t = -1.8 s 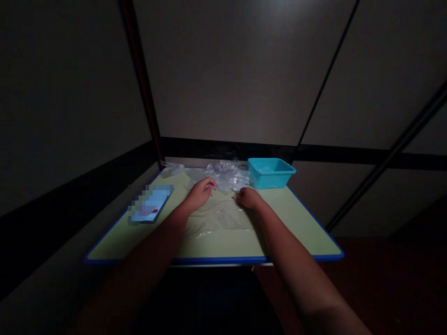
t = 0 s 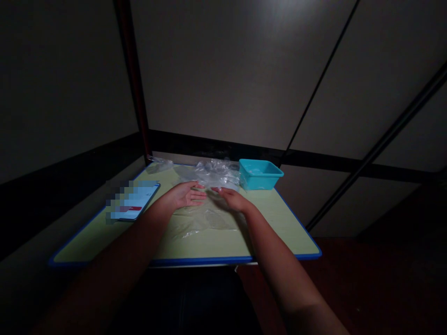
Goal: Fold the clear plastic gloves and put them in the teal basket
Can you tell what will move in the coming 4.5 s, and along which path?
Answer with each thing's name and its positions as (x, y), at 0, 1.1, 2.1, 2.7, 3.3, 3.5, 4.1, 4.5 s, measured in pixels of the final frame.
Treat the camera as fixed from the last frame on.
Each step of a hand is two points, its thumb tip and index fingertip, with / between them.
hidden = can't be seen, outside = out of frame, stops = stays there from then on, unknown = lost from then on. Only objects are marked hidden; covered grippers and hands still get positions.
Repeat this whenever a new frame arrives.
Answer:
clear plastic glove: (207, 214) (212, 213) (209, 212) (210, 214) (198, 216) (198, 213) (197, 219) (204, 219)
left hand: (199, 184)/(202, 188) (198, 183)/(203, 189) (198, 185)/(202, 189) (180, 166)/(187, 173) (177, 166)/(186, 174) (176, 165)/(187, 175) (182, 166)/(191, 177) (198, 174)/(201, 186)

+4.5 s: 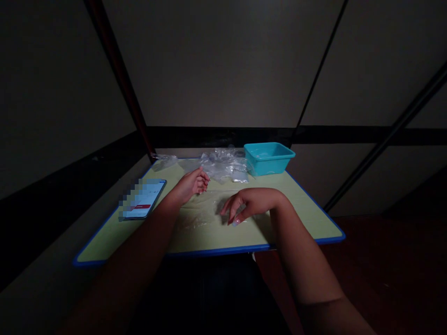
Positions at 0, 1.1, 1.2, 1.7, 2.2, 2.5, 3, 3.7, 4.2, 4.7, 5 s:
clear plastic glove: (211, 211) (216, 204) (223, 208) (223, 198) (222, 197) stops
left hand: (201, 166)/(206, 178) (225, 196)/(222, 192) (225, 205)/(222, 195) (214, 199)/(219, 197) (213, 198)/(211, 201) (212, 197)/(210, 199) (205, 190)/(203, 193) (209, 189)/(201, 192) (208, 190)/(199, 195) (203, 189)/(197, 193) (202, 190)/(195, 193)
right hand: (235, 229)/(232, 228) (226, 220)/(232, 223) (226, 212)/(233, 218) (225, 198)/(221, 200) (235, 196)/(232, 192) (242, 193)/(239, 195) (245, 192)/(245, 192) (244, 191)/(246, 191) (246, 193)/(248, 193) stops

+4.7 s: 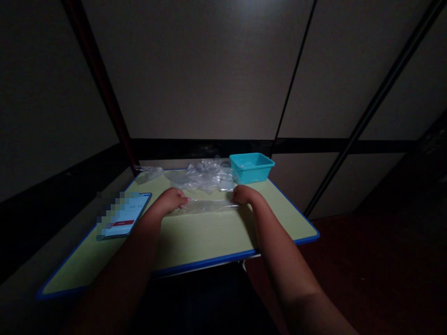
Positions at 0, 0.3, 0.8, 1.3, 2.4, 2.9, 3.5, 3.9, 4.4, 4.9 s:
left hand: (191, 200)/(184, 205) (189, 201)/(182, 205) (188, 199)/(183, 204) (186, 196)/(181, 202) (181, 198)/(177, 200) (208, 208)/(201, 207) (209, 203)/(198, 201) (207, 183)/(216, 195) (200, 181)/(201, 195) (211, 188)/(213, 204)
right hand: (234, 202)/(235, 201) (233, 203)/(235, 202) (233, 202)/(235, 202) (235, 202)/(236, 201) (215, 196)/(220, 200) (214, 202)/(219, 200) (214, 212)/(218, 202) (214, 214)/(218, 199) (214, 217)/(218, 203) (223, 218)/(225, 208)

